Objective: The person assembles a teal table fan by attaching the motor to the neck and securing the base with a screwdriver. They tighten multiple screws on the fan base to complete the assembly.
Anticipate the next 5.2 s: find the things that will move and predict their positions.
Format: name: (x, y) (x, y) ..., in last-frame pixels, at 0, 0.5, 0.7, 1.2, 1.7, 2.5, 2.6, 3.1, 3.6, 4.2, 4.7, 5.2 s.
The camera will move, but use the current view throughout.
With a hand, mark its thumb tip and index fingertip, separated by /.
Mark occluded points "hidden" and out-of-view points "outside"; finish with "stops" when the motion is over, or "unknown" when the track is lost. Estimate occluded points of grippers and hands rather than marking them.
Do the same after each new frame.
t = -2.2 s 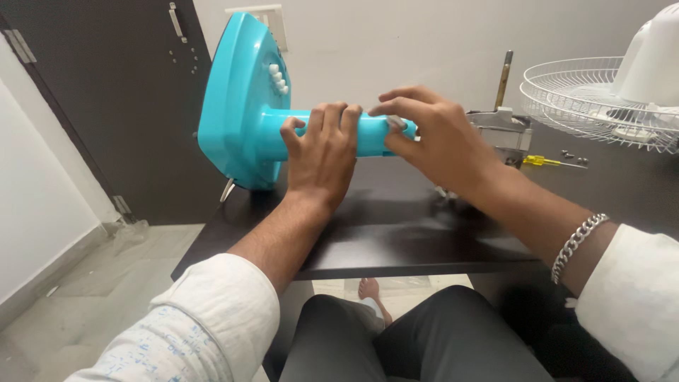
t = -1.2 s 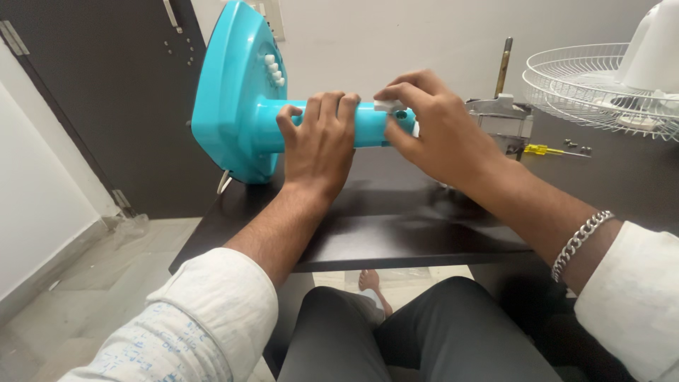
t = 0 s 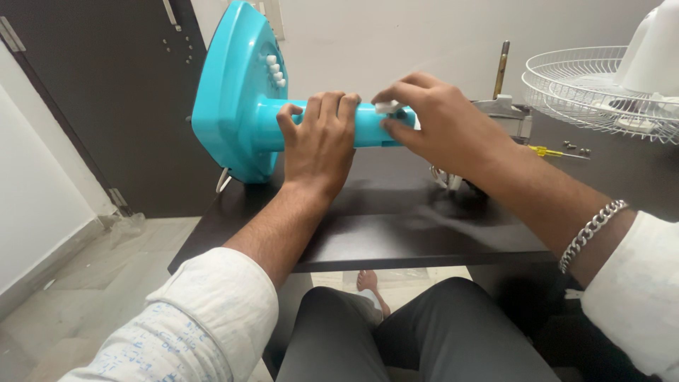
white knob screw: (387, 108) (419, 54) (454, 49) (622, 39) outside (610, 151) (606, 150) (583, 141) (593, 140) stops
left hand: (340, 126)/(354, 98) (339, 133)/(352, 100) (337, 129)/(353, 103) (349, 136)/(353, 111) (346, 139)/(352, 116) (344, 134)/(351, 116) (344, 134)/(352, 116) (342, 133)/(350, 116) (345, 135)/(351, 117) (341, 137)/(352, 123) (347, 130)/(356, 101) (401, 128)/(358, 119)
right hand: (387, 123)/(380, 102) (418, 65)/(408, 47) (444, 72)/(450, 44) (617, 52)/(618, 33) (678, 76)/outside (616, 161)/(615, 153) (609, 157)/(609, 151) (586, 148)/(591, 143) (606, 107)/(622, 105) (477, 117)/(502, 96) (467, 128)/(490, 106) (477, 125)/(489, 111)

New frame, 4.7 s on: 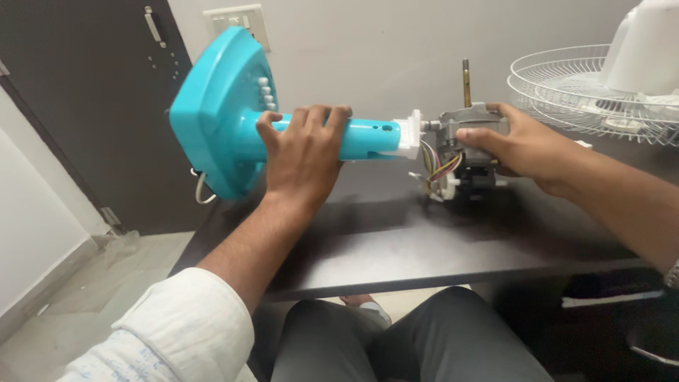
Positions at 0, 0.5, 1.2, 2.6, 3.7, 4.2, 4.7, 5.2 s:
teal fan stand with motor: (302, 136) (310, 143) (314, 145) (309, 136) (308, 137) (305, 133) stops
yellow screwdriver: hidden hidden hidden (549, 25) (437, 81) (427, 80) (413, 100) (425, 87)
left hand: (336, 143)/(344, 115) (390, 141)/(345, 133) (375, 118)/(390, 140) (391, 124)/(397, 125) (385, 128)/(390, 135) (386, 128)/(393, 130) stops
right hand: (457, 136)/(479, 113) (467, 133)/(479, 118) (471, 130)/(471, 136) (583, 19)/(562, 16) (440, 89)/(457, 40) (435, 88)/(439, 24) (410, 90)/(398, 44) (425, 76)/(416, 21)

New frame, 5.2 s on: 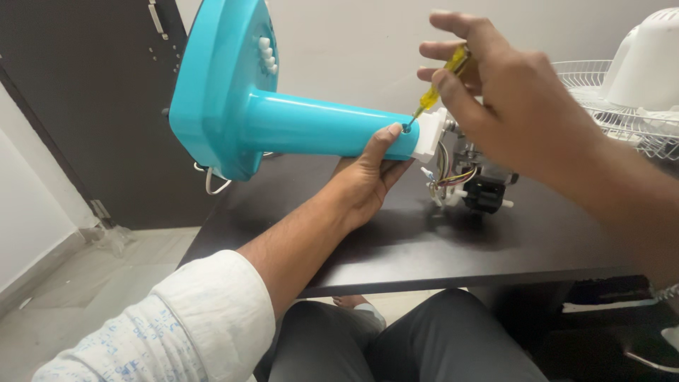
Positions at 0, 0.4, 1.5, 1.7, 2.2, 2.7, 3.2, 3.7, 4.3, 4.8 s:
teal fan stand with motor: (313, 126) (311, 126) (312, 126) (309, 127) (302, 129) stops
yellow screwdriver: (440, 84) (432, 80) (423, 112) (430, 103) (416, 108) (431, 98) (434, 96) (419, 89) stops
left hand: (398, 126)/(400, 128) (397, 127)/(399, 127) (394, 124)/(396, 122) (391, 124)/(393, 122) (383, 126)/(386, 124) (379, 127)/(380, 124) (378, 129)/(379, 125) (381, 129)/(383, 123) stops
right hand: (439, 74)/(434, 18) (422, 78)/(421, 20) (430, 101)/(415, 69) (425, 100)/(423, 41) (421, 101)/(412, 80) (414, 99)/(416, 39) (419, 97)/(417, 52) (409, 81)/(406, 43) (421, 78)/(412, 38) (417, 68)/(411, 33)

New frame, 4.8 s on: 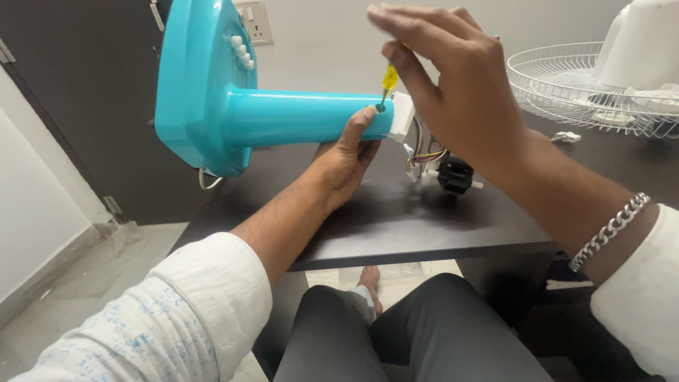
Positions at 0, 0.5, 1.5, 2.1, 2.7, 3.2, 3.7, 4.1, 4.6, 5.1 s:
yellow screwdriver: (390, 74) (398, 65) (398, 74) (392, 90) (401, 95) (405, 81) (392, 81) (394, 85) (414, 98) (412, 74)
right hand: (388, 49)/(380, 17) (382, 53)/(388, 4) (404, 58)/(385, 30) (396, 84)/(380, 51) (411, 88)/(391, 61) (396, 80)/(408, 50) (389, 71)/(384, 27) (382, 78)/(387, 39) (395, 85)/(392, 61) (398, 71)/(417, 40)

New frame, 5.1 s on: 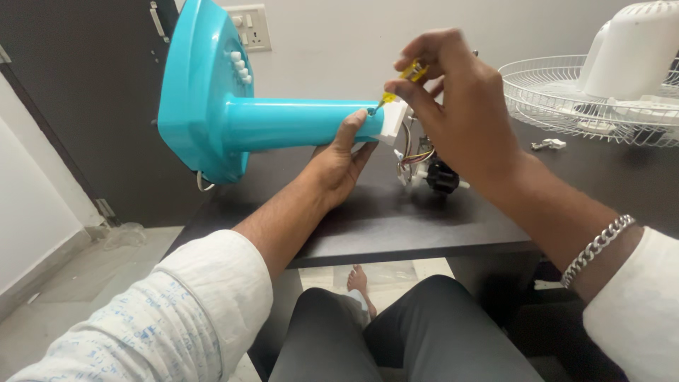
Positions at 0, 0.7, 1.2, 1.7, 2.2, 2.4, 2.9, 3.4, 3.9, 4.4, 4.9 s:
teal fan stand with motor: (286, 122) (287, 122) (288, 122) (287, 124) (287, 124) (286, 125) (288, 128) (297, 130) (301, 125) (305, 123) (307, 122)
yellow screwdriver: (401, 84) (392, 77) (392, 82) (391, 84) (395, 75) (389, 74) (393, 81) (388, 82) (391, 81) (417, 75) (442, 54)
left hand: (361, 113)/(365, 112) (361, 114)/(360, 113) (362, 113)/(363, 113) (360, 113)/(361, 115) (360, 114)/(360, 116) (360, 113)/(361, 114) (357, 113)/(360, 121) (363, 121)/(364, 131) (381, 148)/(383, 146) (378, 138)/(374, 154) (374, 129)/(371, 149)
right hand: (388, 80)/(406, 53) (384, 78)/(385, 31) (381, 86)/(380, 52) (381, 80)/(380, 39) (394, 68)/(394, 35) (386, 70)/(379, 20) (394, 72)/(389, 26) (376, 74)/(387, 33) (390, 66)/(391, 30) (418, 47)/(415, 25) (432, 62)/(420, 47)

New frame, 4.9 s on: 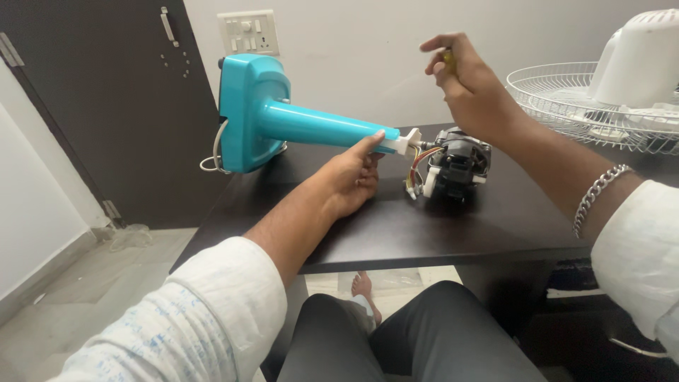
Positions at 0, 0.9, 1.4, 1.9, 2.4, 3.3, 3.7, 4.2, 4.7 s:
teal fan stand with motor: (314, 125) (307, 131) (302, 135) (308, 124) stops
yellow screwdriver: (449, 59) (404, 112) (403, 85) (431, 133) (459, 124) hidden hidden (530, 179) (530, 179)
small metal bolt: hidden hidden hidden (403, 126) (421, 125) (423, 116) (423, 112) (352, 179) (361, 179)
small metal nut: hidden hidden hidden hidden hidden hidden (377, 156) (345, 170) hidden
left hand: (380, 132)/(376, 153) (372, 128)/(377, 146) (369, 131)/(373, 154) (375, 154)/(373, 162) (374, 143)/(367, 155) (367, 180)/(380, 160) (383, 160)/(374, 155) (346, 165)/(353, 160) (353, 178)/(357, 173)
right hand: (439, 67)/(427, 52) (387, 130)/(390, 123) (390, 96)/(392, 94) (419, 141)/(415, 123) (444, 129)/(435, 120) (490, 152)/(505, 140) (432, 125)/(427, 117) (358, 189)/(358, 177) (368, 187)/(364, 183)

